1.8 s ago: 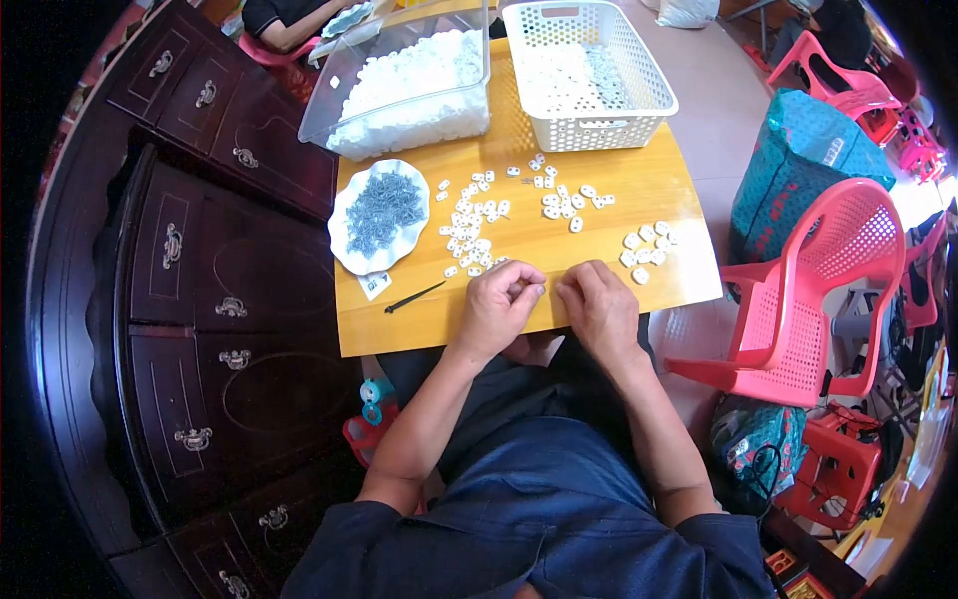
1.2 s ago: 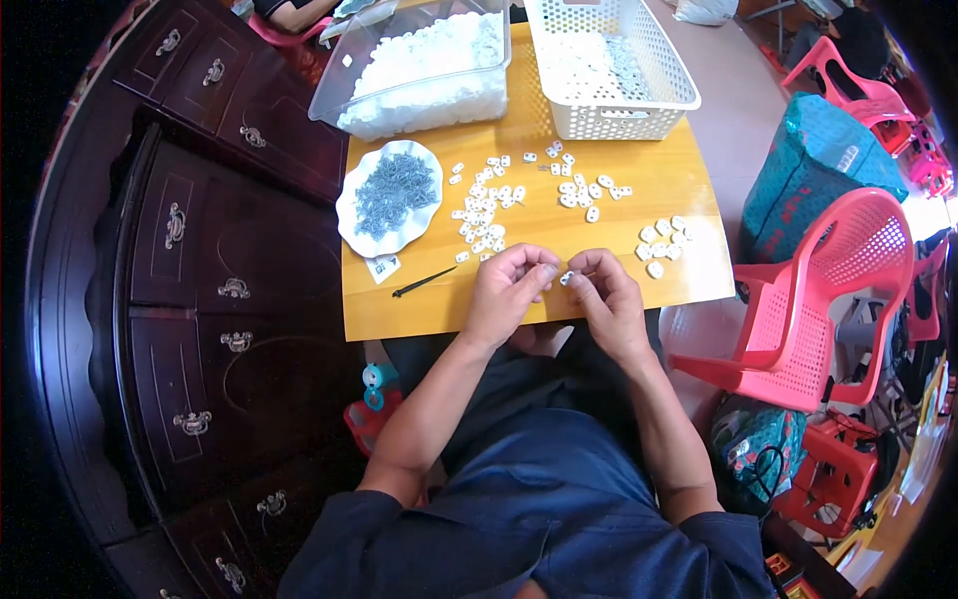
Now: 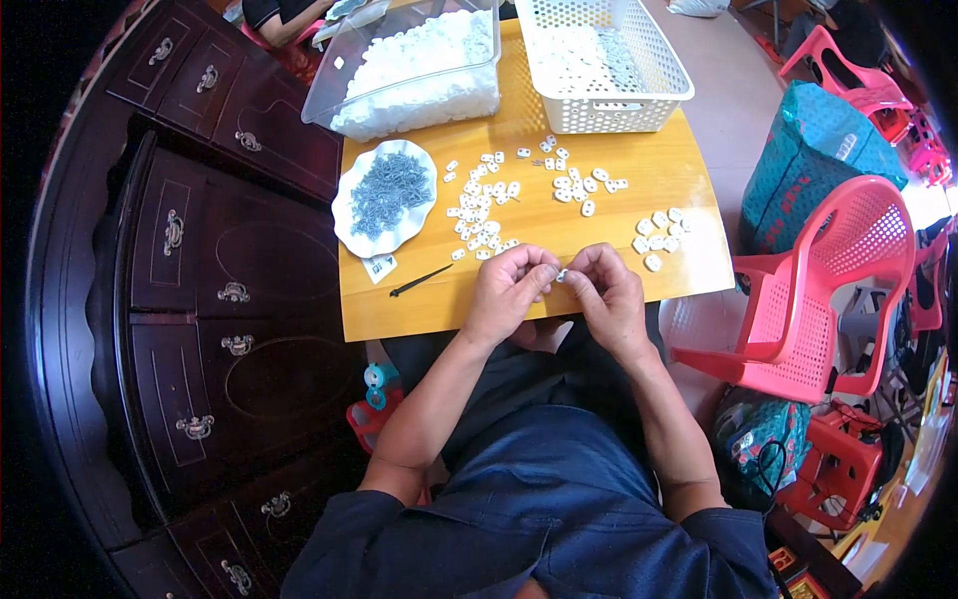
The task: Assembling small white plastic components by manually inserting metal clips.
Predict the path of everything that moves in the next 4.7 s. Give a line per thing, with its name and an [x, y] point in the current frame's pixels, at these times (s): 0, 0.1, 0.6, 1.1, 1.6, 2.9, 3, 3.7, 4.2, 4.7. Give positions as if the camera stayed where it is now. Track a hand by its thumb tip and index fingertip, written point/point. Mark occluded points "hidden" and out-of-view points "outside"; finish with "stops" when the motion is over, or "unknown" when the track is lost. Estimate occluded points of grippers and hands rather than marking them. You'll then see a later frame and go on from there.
small white plastic base: [563, 276] [562, 275] [564, 276] [562, 276] [585, 259] [603, 247] [602, 247] [588, 259] stops
small white plastic cover: [588, 208] [588, 208] [588, 208] [588, 208] [588, 208] hidden hidden [576, 245] [580, 246] [584, 249]
left hand: [552, 266]/[556, 267] [553, 267]/[557, 268] [553, 271]/[557, 271] [554, 272]/[558, 272] [555, 249]/[557, 237] [576, 233]/[564, 223] [576, 237]/[566, 227] [568, 240]/[578, 235] [573, 242]/[582, 234] [576, 246]/[583, 237]
right hand: [573, 275]/[579, 270] [574, 275]/[580, 270] [574, 275]/[583, 272] [572, 275]/[584, 271] [593, 257]/[606, 253] [612, 246]/[625, 242] [611, 246]/[623, 242] [594, 258]/[606, 250] stops

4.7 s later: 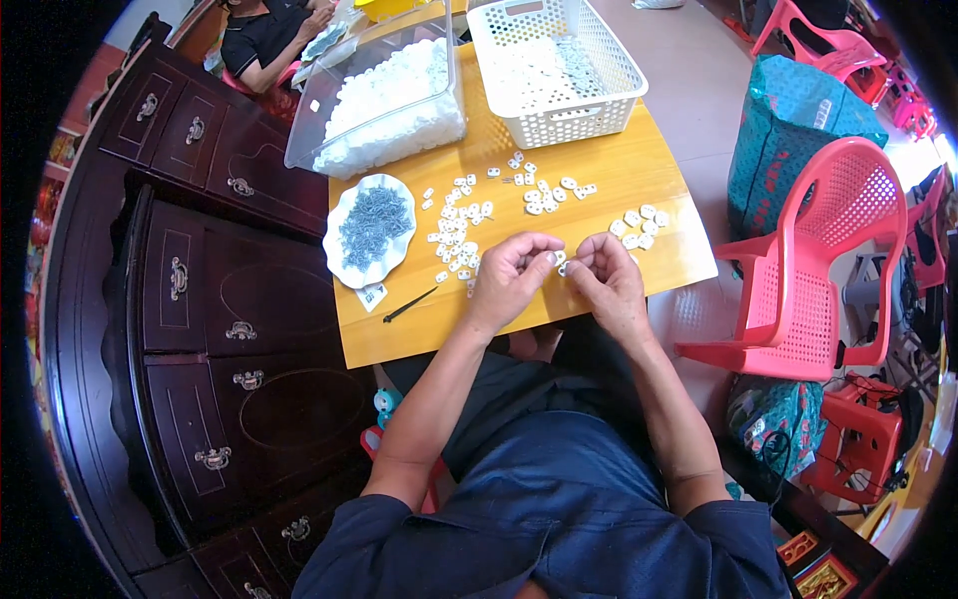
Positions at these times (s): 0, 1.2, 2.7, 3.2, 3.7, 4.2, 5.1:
small white plastic base: [563, 270] [539, 267] [564, 273] [573, 266] [611, 250] stops
small white plastic cover: [558, 258] [537, 266] [564, 271] [573, 266] [611, 250] stops
left hand: [553, 256]/[559, 246] [546, 274]/[550, 258] [567, 280]/[569, 258] [568, 279]/[570, 256] [526, 215]/[523, 207] [530, 207]/[529, 207] [525, 211]/[518, 211]
right hand: [569, 266]/[580, 258] [553, 257]/[558, 253] [574, 264]/[582, 260] [586, 261]/[589, 261] [621, 245]/[622, 239] [625, 240]/[624, 231] [598, 186]/[602, 183]

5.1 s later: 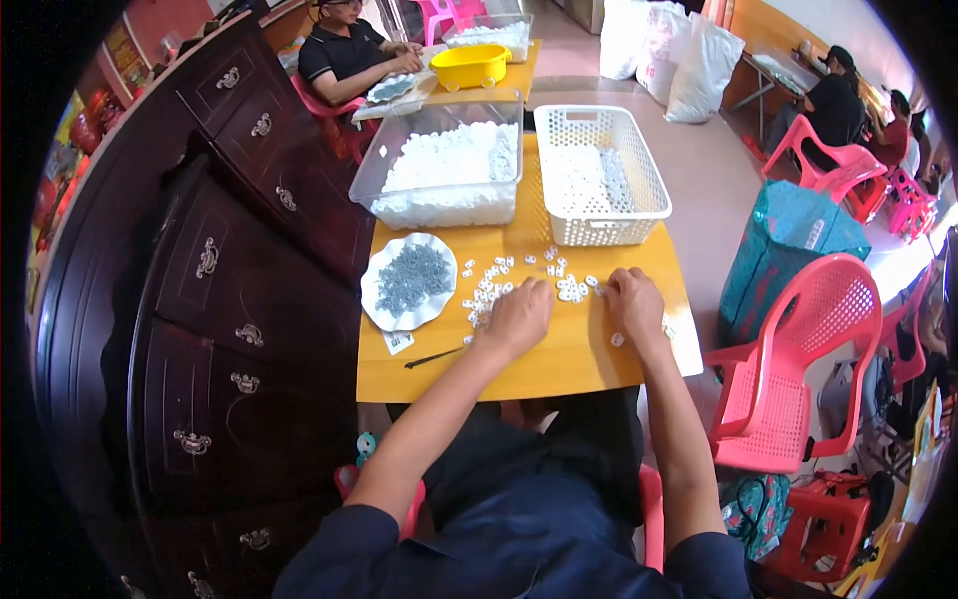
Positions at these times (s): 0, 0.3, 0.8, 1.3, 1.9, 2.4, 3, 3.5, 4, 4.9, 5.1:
small white plastic base: [602, 289] [586, 317] [552, 374] hidden hidden [541, 394] hidden hidden [545, 388] stops
left hand: [549, 299]/[542, 297] [540, 321]/[537, 317] [528, 366]/[530, 360] [525, 377]/[524, 376] [524, 374]/[524, 373] [532, 383]/[533, 385] [530, 384]/[530, 383] [525, 376]/[526, 375] [532, 382]/[532, 380] stops
right hand: [612, 288]/[615, 286] [619, 286]/[625, 283] [555, 369]/[551, 358] [533, 387]/[526, 376] [533, 384]/[526, 392] [540, 381]/[535, 387] [541, 384]/[537, 390] [548, 383]/[542, 382] stops

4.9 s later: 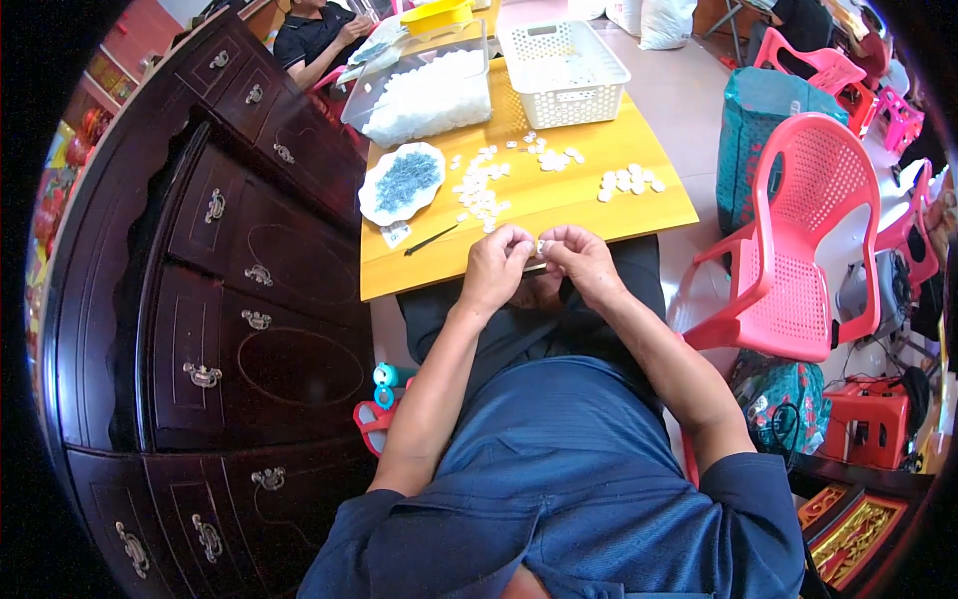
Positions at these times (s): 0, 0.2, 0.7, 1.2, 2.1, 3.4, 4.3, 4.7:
small white plastic base: [540, 246] [541, 246] [541, 247] [565, 228] [574, 220] [556, 233] stops
small white plastic cover: hidden hidden hidden hidden [531, 201] [531, 226] [539, 231] [542, 235]
left hand: [528, 243]/[527, 244] [529, 244]/[529, 246] [534, 243]/[535, 247] [532, 212]/[532, 203] [534, 203]/[530, 194] [526, 222]/[532, 215] [537, 235]/[538, 222] [538, 240]/[540, 226]
right hand: [545, 245]/[541, 242] [545, 246]/[541, 242] [546, 247]/[544, 243] [567, 225]/[565, 221] [582, 214]/[580, 209] [561, 230]/[559, 225] [557, 236]/[555, 231] [557, 238]/[555, 235]

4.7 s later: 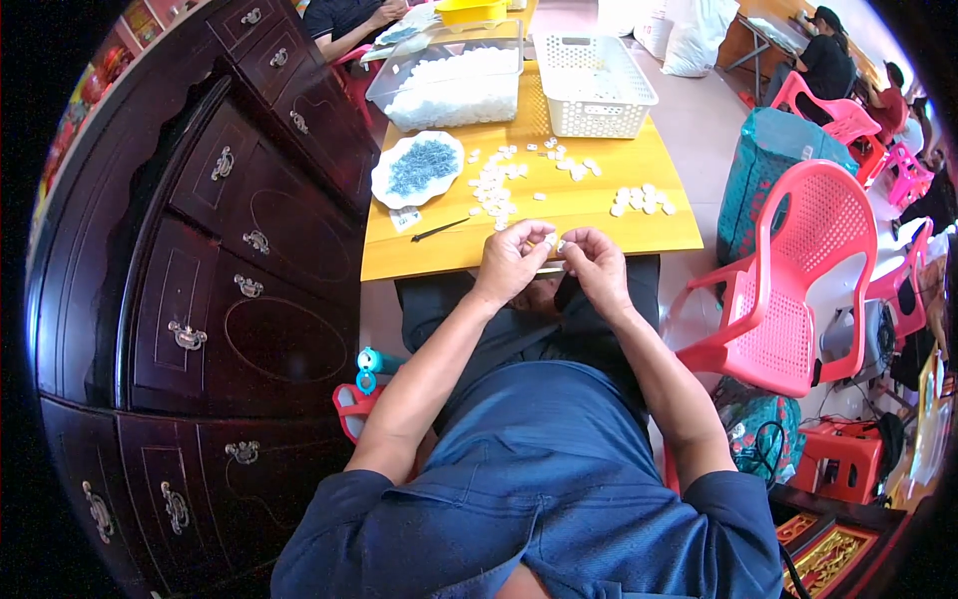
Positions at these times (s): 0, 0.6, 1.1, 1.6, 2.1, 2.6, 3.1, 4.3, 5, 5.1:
small white plastic base: [561, 246] [555, 249] [556, 248] [552, 252] [557, 250] [600, 236] [615, 212] hidden hidden hidden
small white plastic cover: [551, 240] [553, 246] [556, 247] [552, 251] [557, 250] [600, 236] [615, 212] hidden hidden hidden
left hand: [548, 244]/[551, 231] [550, 247]/[554, 237] [559, 258]/[558, 235] [553, 258]/[555, 239] [557, 253]/[556, 243] [534, 224]/[528, 198] [526, 189]/[523, 187] [537, 264]/[534, 259] [530, 245]/[533, 247] [531, 244]/[535, 247]
right hand: [565, 245]/[564, 242] [557, 249]/[553, 245] [561, 244]/[554, 249] [562, 245]/[553, 252] [562, 246]/[554, 252] [610, 228]/[611, 233] [639, 204]/[644, 207] [552, 195]/[557, 199] [549, 252]/[544, 249] [550, 250]/[544, 247]

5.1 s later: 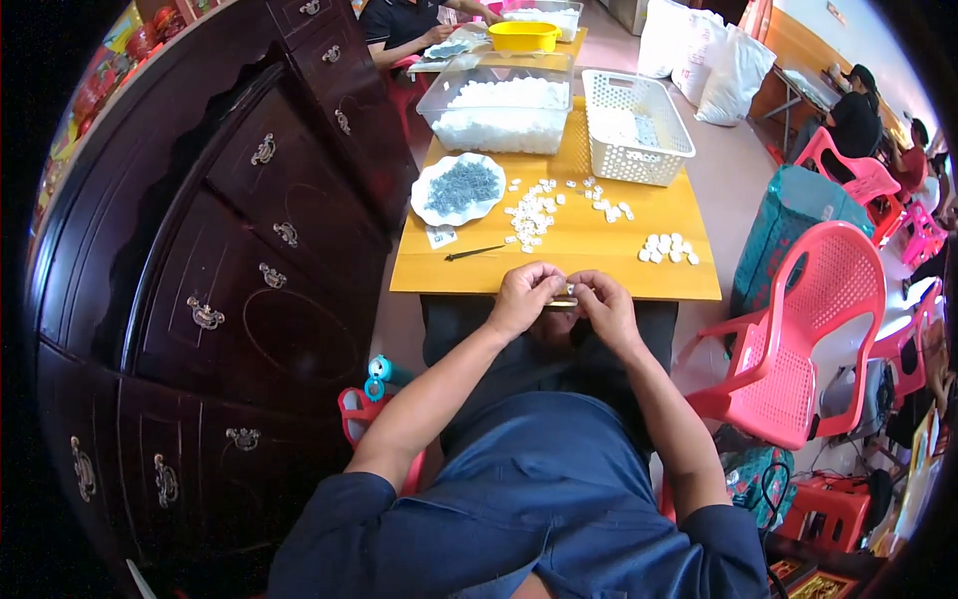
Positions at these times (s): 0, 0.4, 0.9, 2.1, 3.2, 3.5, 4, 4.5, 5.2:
small white plastic cover: hidden hidden hidden hidden hidden [554, 222] [560, 262] stops
left hand: [560, 279]/[563, 282] [562, 280]/[565, 284] [560, 278]/[563, 283] [536, 245]/[540, 235] [550, 234]/[547, 231] [550, 223]/[546, 220] [555, 261]/[562, 257] [563, 276]/[570, 266] [557, 268]/[563, 265]
right hand: [577, 287]/[571, 283] [574, 291]/[576, 284] [573, 289]/[577, 285] [584, 280]/[593, 280] stops

